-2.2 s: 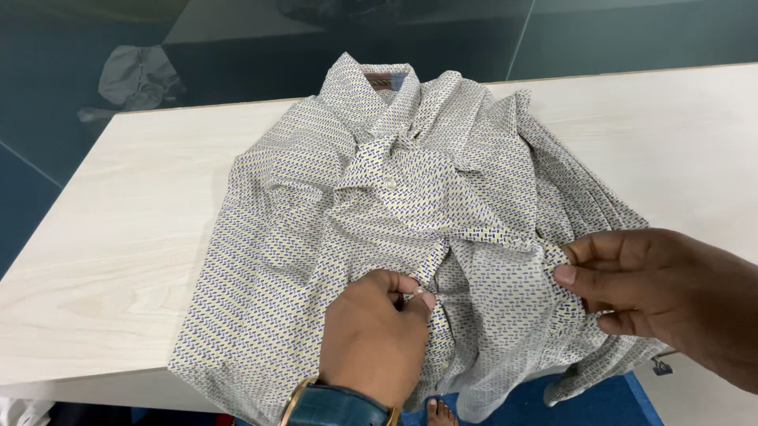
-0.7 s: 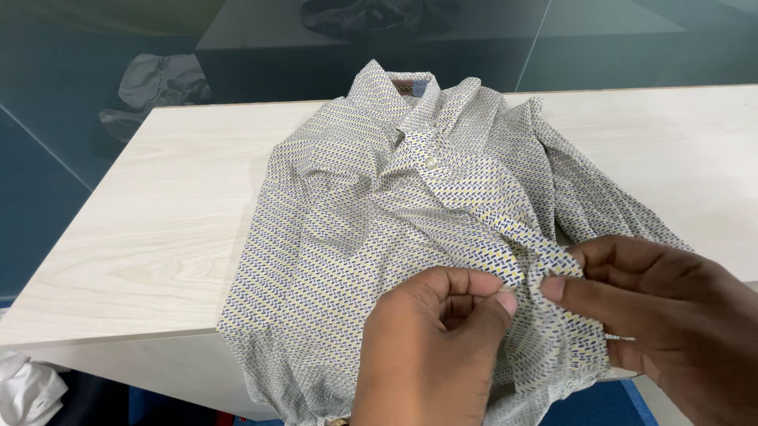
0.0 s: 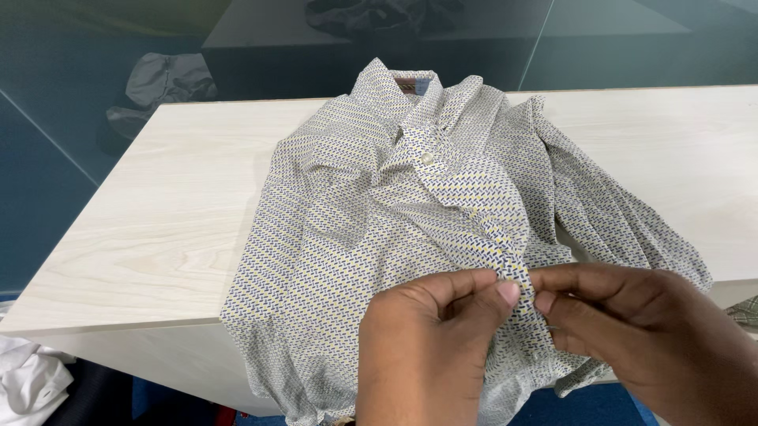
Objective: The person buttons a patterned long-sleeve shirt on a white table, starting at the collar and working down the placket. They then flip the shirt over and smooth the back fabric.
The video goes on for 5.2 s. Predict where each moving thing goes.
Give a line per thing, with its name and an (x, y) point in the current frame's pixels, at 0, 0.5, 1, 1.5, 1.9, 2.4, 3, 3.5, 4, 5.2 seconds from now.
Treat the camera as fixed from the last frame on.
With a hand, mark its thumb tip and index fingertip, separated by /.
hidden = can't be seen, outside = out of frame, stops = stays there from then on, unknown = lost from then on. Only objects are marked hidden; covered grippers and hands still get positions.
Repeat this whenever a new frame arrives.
patterned long-sleeve shirt: (417, 243) (417, 244) (419, 238) (421, 239) (419, 236) (458, 217) (426, 202) (449, 209) (454, 204) (432, 179)
left hand: (514, 293)/(498, 288) (500, 299)/(495, 289) (489, 308)/(451, 282) (486, 306)/(457, 282) (481, 281)/(456, 263) (430, 175)/(423, 183) (405, 99)/(388, 99) (429, 183)/(427, 183) (433, 208)/(413, 214) (460, 195)/(448, 191)
right hand: (546, 297)/(531, 291) (528, 315)/(528, 304) (523, 326)/(525, 313) (529, 326)/(525, 302) (502, 328)/(508, 294) (480, 280)/(508, 291) (468, 118)/(471, 114) (502, 169)/(512, 172) (493, 204)/(503, 219) (495, 208)/(500, 216)

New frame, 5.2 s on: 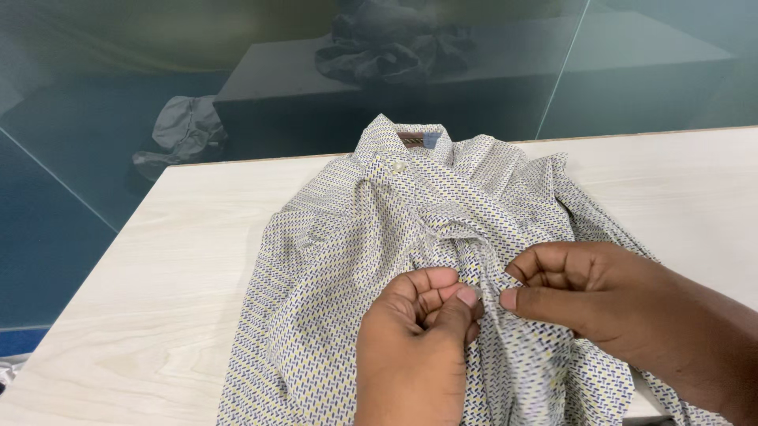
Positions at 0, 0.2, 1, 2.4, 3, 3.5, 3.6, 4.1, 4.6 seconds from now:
patterned long-sleeve shirt: (438, 258) (437, 255) (443, 254) (441, 266) (442, 274) (436, 260) (426, 278) (421, 308) (422, 304)
left hand: (470, 285)/(457, 273) (465, 283)/(452, 271) (478, 281)/(469, 277) (479, 302)/(467, 294) (480, 323)/(471, 330) (479, 302)/(466, 285) (505, 327)/(474, 311) (481, 380)/(476, 368) (452, 354)/(447, 356)
right hand: (513, 294)/(519, 299) (497, 280)/(515, 297) (502, 289)/(503, 283) (501, 310)/(501, 320) (507, 299)/(504, 316) (516, 346)/(506, 334) (528, 334)/(515, 330) (549, 315)/(536, 345) (579, 333)/(599, 372)

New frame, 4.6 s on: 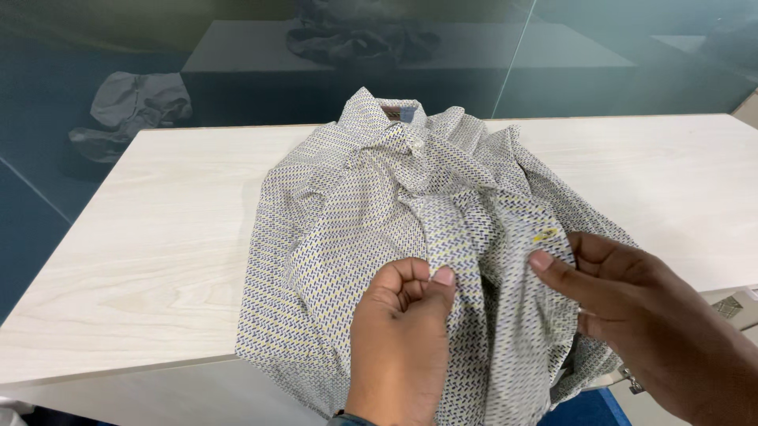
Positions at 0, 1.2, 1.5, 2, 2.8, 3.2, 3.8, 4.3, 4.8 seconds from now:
patterned long-sleeve shirt: (420, 243) (463, 278) (468, 281) (475, 278) (483, 283) (481, 281) (480, 283) (472, 285) (480, 285)
left hand: (451, 273)/(445, 278) (496, 345)/(471, 344) (507, 342)/(487, 344) (569, 331)/(549, 334) (561, 316)/(548, 322) (542, 310)/(539, 316) (545, 318)/(539, 320) (550, 337)/(547, 331) (566, 336)/(545, 333)
right hand: (545, 258)/(559, 290) (584, 295)/(571, 295) (576, 302)/(572, 297) (552, 321)/(543, 299) (576, 326)/(545, 317) (574, 322)/(544, 314) (560, 337)/(539, 324) (559, 336)/(541, 322) (565, 356)/(545, 336)

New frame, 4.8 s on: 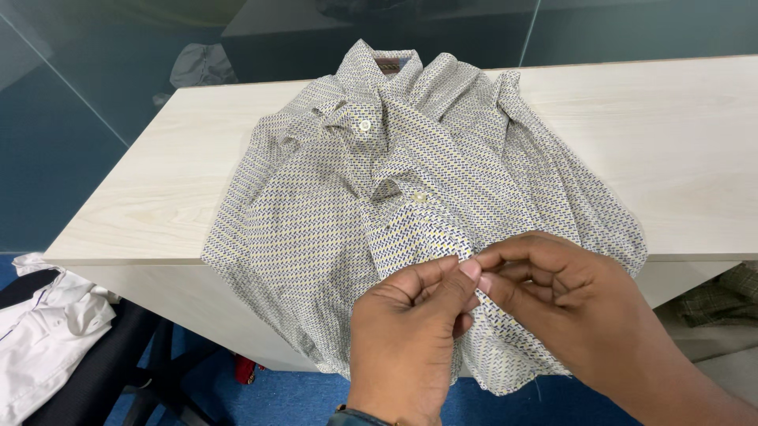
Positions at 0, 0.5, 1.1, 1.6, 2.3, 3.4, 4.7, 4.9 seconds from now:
left hand: (473, 261)/(470, 264) (467, 277)/(463, 265) (468, 279)/(447, 261) (480, 287)/(459, 270) (471, 284)/(458, 272) (506, 306)/(496, 300) (476, 265)/(488, 288) (477, 265)/(483, 297)
right hand: (491, 288)/(480, 270) (495, 283)/(486, 269) (499, 282)/(489, 278) (493, 285)/(489, 285) (494, 280)/(484, 286) (535, 243)/(521, 262) (513, 303)/(504, 270) (521, 318)/(509, 289)

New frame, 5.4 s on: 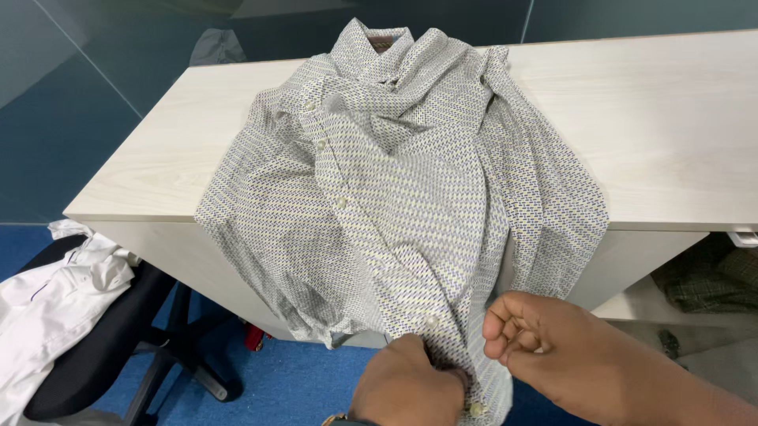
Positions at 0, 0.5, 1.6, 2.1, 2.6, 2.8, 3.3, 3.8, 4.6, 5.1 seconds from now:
patterned long-sleeve shirt: (400, 195) (405, 187) (393, 160) (394, 158) (377, 154) (397, 170) (467, 241) (437, 268) (475, 194) (461, 106)
left hand: (460, 362)/(417, 350) (371, 237)/(321, 227) (277, 128)/(247, 121) (253, 104)/(244, 113) (233, 75)/(216, 99) (286, 113)/(254, 147) (386, 96)/(428, 170) (405, 150)/(433, 152) (354, 86)/(384, 71) (285, 18)/(311, 12)
right hand: (502, 358)/(494, 344) (487, 287)/(495, 290) (466, 94)/(516, 63) (483, 83)/(508, 82) (518, 6)/(533, 28) (504, 79)/(536, 98) (484, 199)/(456, 148) (480, 205)/(464, 215) (589, 115)/(576, 102) outside

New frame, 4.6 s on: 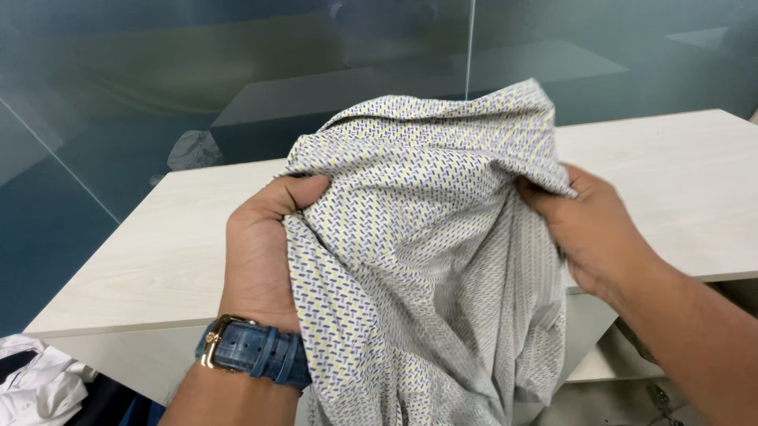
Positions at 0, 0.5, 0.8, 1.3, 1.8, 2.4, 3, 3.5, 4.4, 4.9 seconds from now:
patterned long-sleeve shirt: (432, 260) (414, 183) (349, 236) (356, 224) (379, 241) (377, 225) (365, 227) (367, 227) (310, 237) (339, 223)
left hand: (316, 176)/(342, 162) (257, 121)/(280, 114) (170, 197)/(168, 205) (267, 212)/(257, 175) (331, 189)/(334, 147) (304, 155)/(296, 154) (267, 185)/(246, 169) (281, 178)/(262, 166) (212, 209)/(201, 202) (294, 148)/(277, 165)
right hand: (520, 187)/(510, 176) (469, 22)/outside (345, 153)/(343, 112) (405, 160)/(428, 156) (496, 237)/(518, 222) (501, 126)/(520, 125) (456, 155)/(469, 135) (518, 175)/(538, 177) (394, 142)/(423, 142) (445, 199)/(470, 202)

